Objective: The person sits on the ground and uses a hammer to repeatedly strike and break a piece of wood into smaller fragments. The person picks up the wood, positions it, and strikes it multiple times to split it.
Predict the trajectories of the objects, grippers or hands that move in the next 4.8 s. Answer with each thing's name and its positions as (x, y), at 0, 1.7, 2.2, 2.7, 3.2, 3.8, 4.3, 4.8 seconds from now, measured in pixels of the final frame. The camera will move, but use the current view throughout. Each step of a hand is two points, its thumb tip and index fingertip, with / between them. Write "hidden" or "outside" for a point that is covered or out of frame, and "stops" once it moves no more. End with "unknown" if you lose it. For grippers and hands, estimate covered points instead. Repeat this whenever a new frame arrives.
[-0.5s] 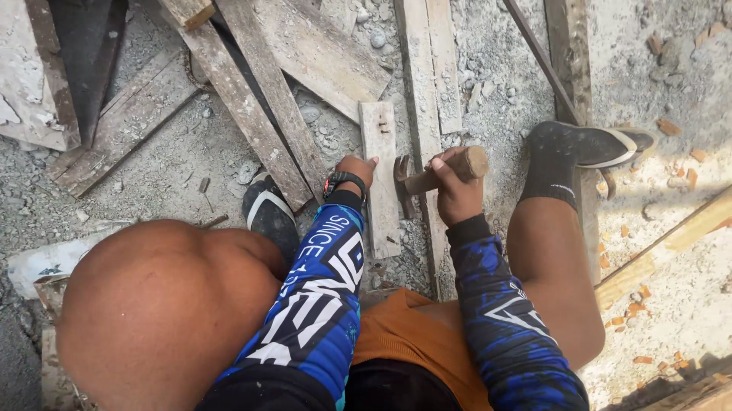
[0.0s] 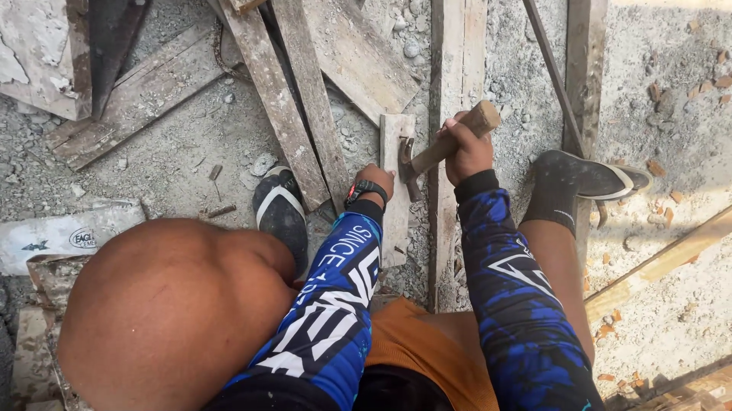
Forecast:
claw hammer with wooden handle: (440, 150) (421, 196) (424, 203) (427, 210) (430, 218) (438, 195) (437, 171) (457, 185)
left hand: (391, 171)/(376, 177) outside (174, 349)/(137, 336) (102, 369)/(75, 380) (120, 332)/(102, 337) (111, 62)/(95, 47) outside outside
right hand: (447, 124)/(452, 125) (441, 157)/(440, 149) unknown

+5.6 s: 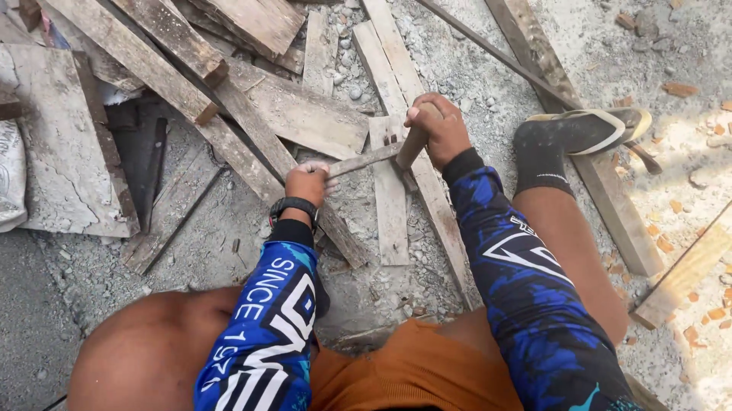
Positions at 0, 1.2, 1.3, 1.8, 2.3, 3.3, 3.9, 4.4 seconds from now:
claw hammer with wooden handle: (412, 146) (395, 129) (397, 129) (408, 140) (394, 140) (406, 135) (409, 139) (409, 144)
thin small wooden stick: (357, 162) (361, 169) (362, 172) (370, 185) (370, 188) stops
left hand: (325, 169)/(328, 168) (359, 187)/(351, 174) (357, 191)/(353, 176) (360, 189)/(349, 193) (359, 190)/(354, 188) (358, 192)/(357, 188) (365, 193)/(355, 188) (366, 198)/(355, 193)
right hand: (405, 113)/(407, 112) (396, 95)/(396, 96) (401, 94)/(401, 95) (426, 100)/(423, 100) (385, 102)/(386, 104) (417, 86)/(416, 90) (422, 91)/(425, 96) (422, 103)/(424, 97)

